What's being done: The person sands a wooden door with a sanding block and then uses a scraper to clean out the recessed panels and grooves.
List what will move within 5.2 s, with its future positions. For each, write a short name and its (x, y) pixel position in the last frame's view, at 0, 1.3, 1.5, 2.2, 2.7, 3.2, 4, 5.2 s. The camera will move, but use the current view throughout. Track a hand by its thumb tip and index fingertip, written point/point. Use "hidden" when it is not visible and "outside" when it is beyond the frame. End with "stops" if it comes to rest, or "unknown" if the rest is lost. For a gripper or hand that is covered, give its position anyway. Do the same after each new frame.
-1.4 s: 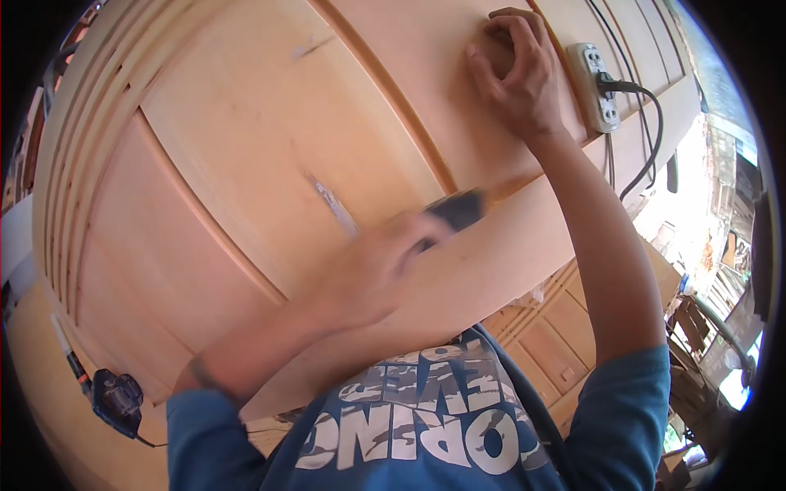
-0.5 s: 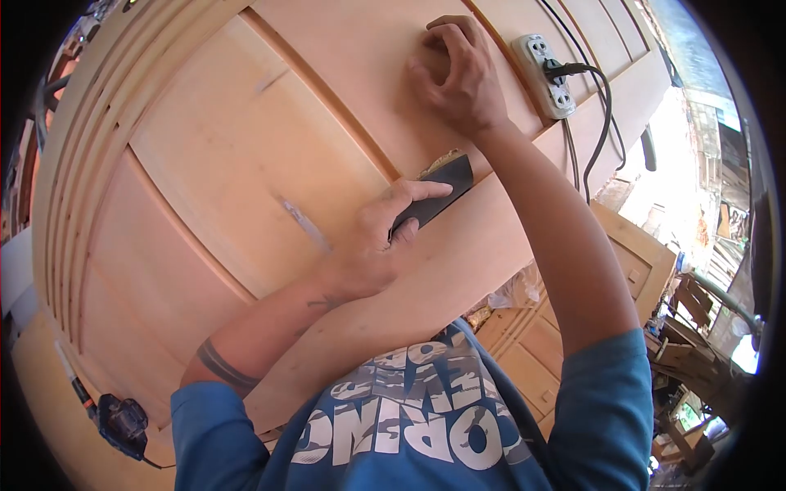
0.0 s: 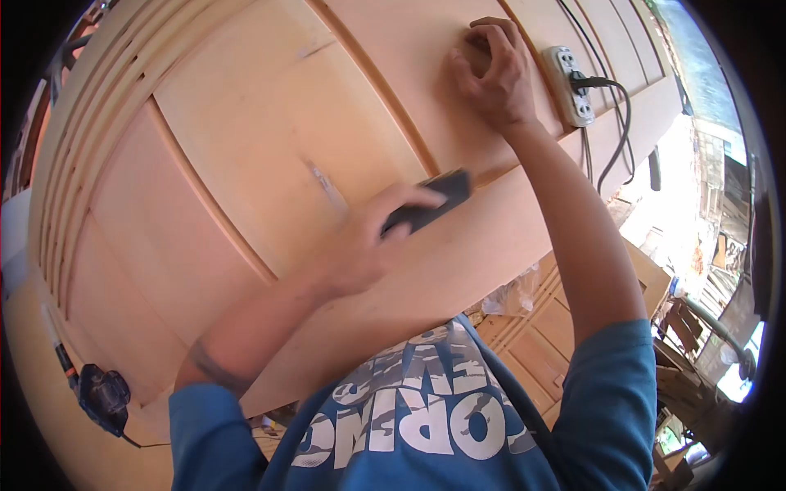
dark gray sanding block: (430, 204) (471, 177) (352, 251) (455, 184) (387, 228) (403, 218) (443, 198) (331, 270)
left hand: (399, 228)/(432, 205) (448, 207)/(452, 204) (330, 280)/(335, 273) (426, 220)/(436, 214) (358, 258)/(363, 258) (371, 249)/(377, 246) (408, 224)/(417, 219) (319, 286)/(324, 283)
right hand: (455, 52)/(467, 37) (461, 50)/(471, 33) (460, 51)/(471, 35) (460, 48)/(469, 34) (460, 48)/(468, 34) (457, 47)/(467, 34) (471, 41)/(473, 35) (476, 40)/(479, 31)

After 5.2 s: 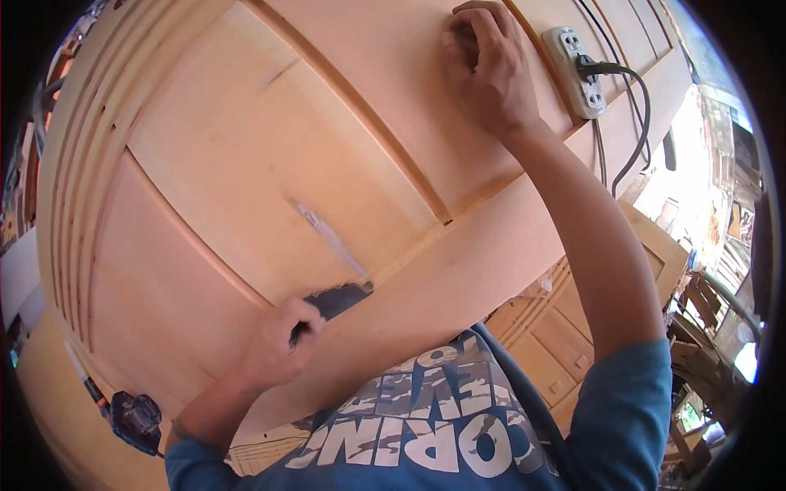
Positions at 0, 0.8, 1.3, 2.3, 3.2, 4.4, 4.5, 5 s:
dark gray sanding block: (332, 303) (426, 237) (374, 273) (221, 302) (345, 300) (445, 236) (460, 227) (471, 212)
left hand: (322, 319)/(325, 319) (392, 268)/(395, 266) (345, 298)/(348, 299) (221, 327)/(205, 326) (321, 329)/(331, 321) (412, 267)/(426, 261) (420, 264)/(430, 260) (449, 262)/(450, 244)
right hand: (463, 33)/(464, 23) (449, 39)/(455, 27) (447, 39)/(450, 25) (447, 38)/(453, 26) (445, 37)/(452, 26) (455, 36)/(461, 19) (455, 37)/(460, 22) (459, 26)/(459, 18)

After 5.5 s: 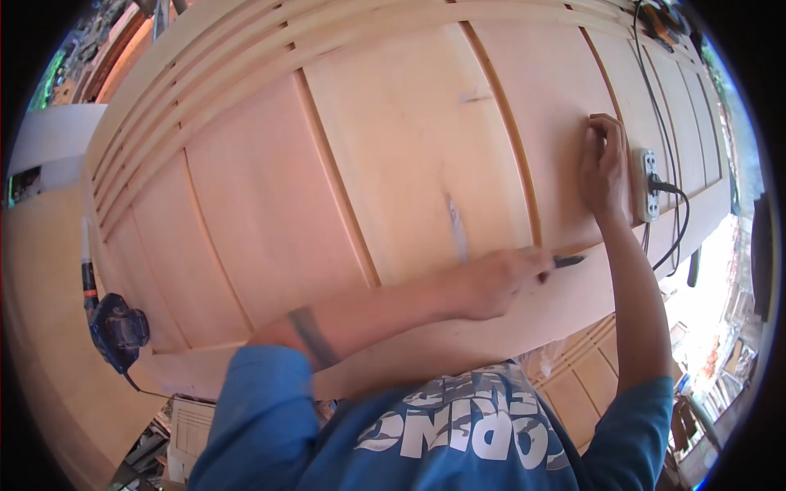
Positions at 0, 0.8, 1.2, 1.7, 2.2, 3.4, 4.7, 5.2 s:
dark gray sanding block: (558, 263) (429, 302) (554, 266) (563, 259) (577, 254) (242, 271) (350, 321) (430, 299)
left hand: (530, 286)/(542, 280) (400, 327)/(405, 320) (521, 294)/(530, 288) (535, 281)/(539, 273) (545, 270)/(552, 266) (234, 293)/(228, 275) (321, 333)/(341, 333) (396, 313)/(418, 312)

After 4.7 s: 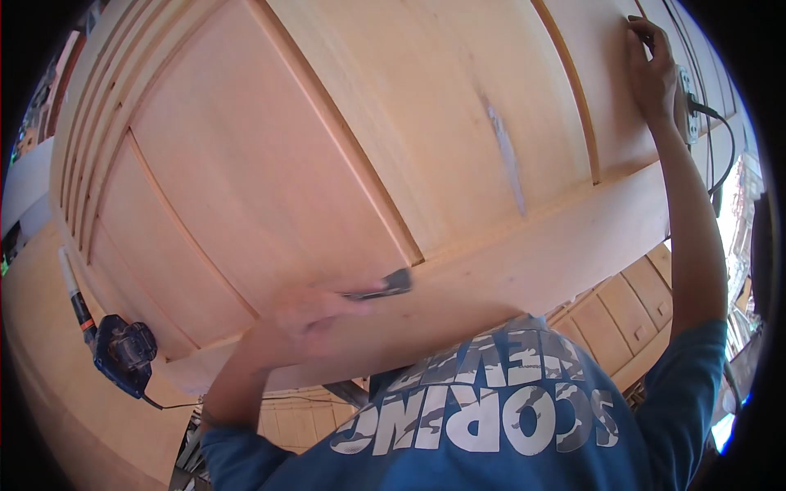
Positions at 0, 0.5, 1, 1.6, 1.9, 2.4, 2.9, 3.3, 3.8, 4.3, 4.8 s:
dark gray sanding block: (373, 287) (480, 244) (479, 248) (381, 284) (514, 235) (515, 238) (516, 230) (427, 272) (508, 217) (579, 128) (557, 151)
left hand: (339, 308)/(365, 307) (435, 268)/(466, 263) (429, 275)/(463, 276) (353, 312)/(366, 307) (477, 277)/(491, 264) (459, 276)/(475, 269) (465, 279)/(475, 264) (401, 319)/(411, 304) (493, 253)/(496, 238) (599, 166)/(565, 119) (575, 172)/(537, 137)
right hand: (632, 31)/(631, 19) (630, 30)/(630, 19) (631, 29)/(633, 20) (636, 29)/(640, 25) (638, 31)/(642, 28) (637, 30)/(641, 28) (627, 25)/(633, 20) (640, 30)/(643, 27) (647, 31)/(646, 24) (658, 45)/(660, 35) (654, 127)/(651, 101)

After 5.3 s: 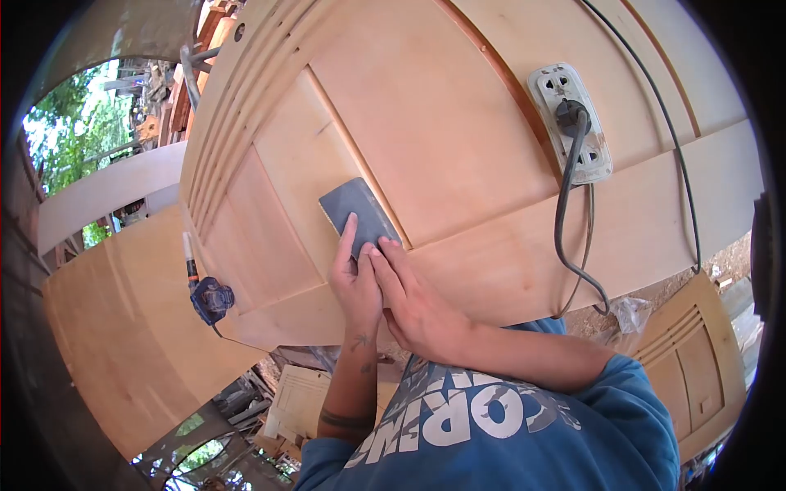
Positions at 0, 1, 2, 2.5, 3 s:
dark gray sanding block: (360, 218) (346, 205) (342, 200) (359, 221) (368, 211)
left hand: (366, 246)/(354, 217) (299, 299)/(296, 289) stops
right hand: (392, 309)/(378, 253) (359, 236)/(361, 208) (350, 216)/(341, 191) (363, 248)/(373, 223) (367, 230)/(387, 229)

